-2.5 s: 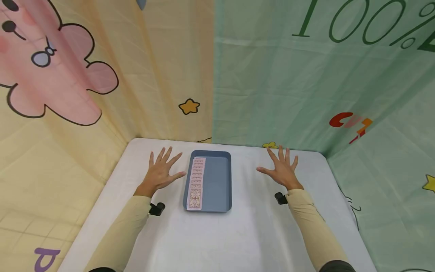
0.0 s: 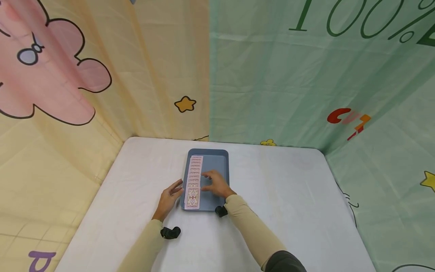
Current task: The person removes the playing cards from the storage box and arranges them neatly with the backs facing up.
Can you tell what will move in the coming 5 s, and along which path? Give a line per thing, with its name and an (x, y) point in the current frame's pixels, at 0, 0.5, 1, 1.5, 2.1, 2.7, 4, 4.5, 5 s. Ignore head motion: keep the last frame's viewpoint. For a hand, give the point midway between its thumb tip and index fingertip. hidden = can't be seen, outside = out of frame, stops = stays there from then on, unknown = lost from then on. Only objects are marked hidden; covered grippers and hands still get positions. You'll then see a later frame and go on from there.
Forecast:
red-backed playing card: (192, 197) (192, 197) (192, 197) (192, 198) (194, 197) (194, 195) (218, 172) (230, 163) (239, 158)
right hand: (199, 183) (194, 190) (193, 193) (193, 196) (194, 195) (194, 190) (220, 166) (233, 156) (242, 151)

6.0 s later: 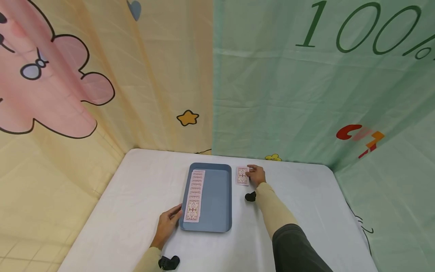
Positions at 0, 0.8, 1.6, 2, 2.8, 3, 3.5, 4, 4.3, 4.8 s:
right hand: (246, 170) (246, 172) (221, 178) (206, 187) (192, 204) (191, 205) (191, 207) (191, 207) (192, 206) (196, 202)

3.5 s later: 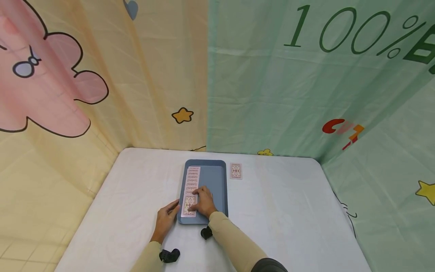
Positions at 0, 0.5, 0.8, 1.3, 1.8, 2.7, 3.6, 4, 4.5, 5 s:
red-backed playing card: (190, 205) (191, 203) (192, 205) (193, 204) (196, 202) (217, 186) (252, 170) stops
right hand: (188, 203) (189, 202) (189, 202) (193, 197) (196, 195) (219, 177) (253, 163) (253, 165) (254, 166) (246, 166)

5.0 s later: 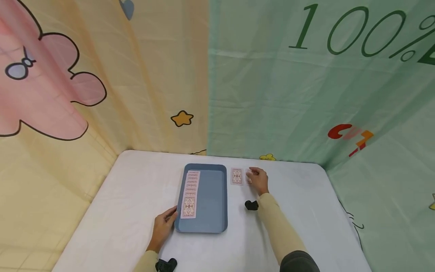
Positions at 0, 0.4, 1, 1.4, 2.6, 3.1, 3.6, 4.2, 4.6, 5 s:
red-backed playing card: (189, 207) (189, 207) (189, 207) (189, 207) (188, 207) (189, 206) (193, 203) (198, 200) (200, 198) (204, 191)
right hand: (247, 172) (229, 175) (210, 183) (198, 190) (189, 203) (190, 204) (193, 198) (198, 193) (202, 191) (204, 183)

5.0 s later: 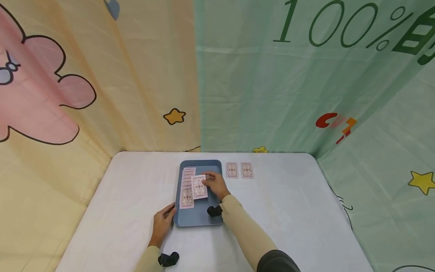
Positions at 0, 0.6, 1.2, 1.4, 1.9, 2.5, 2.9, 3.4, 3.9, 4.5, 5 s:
red-backed playing card: (200, 187) (211, 179) (227, 177) (232, 178) (236, 185) (234, 189) stops
right hand: (199, 179) (213, 172) (229, 169) (234, 170) (238, 179) (235, 183) (235, 184) (235, 182) (214, 180) (193, 186) (187, 192)

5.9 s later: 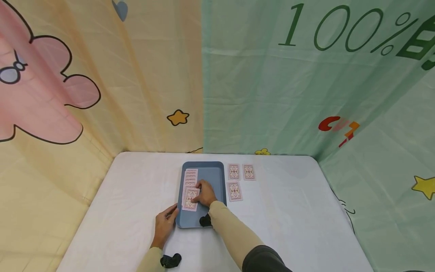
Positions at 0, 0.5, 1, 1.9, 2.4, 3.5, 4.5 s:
red-backed playing card: (192, 199) (195, 197) (202, 193) (232, 186) (242, 188) (251, 192) (251, 192)
right hand: (191, 196) (196, 190) (203, 184) (233, 177) (244, 179) (253, 184) (234, 182)

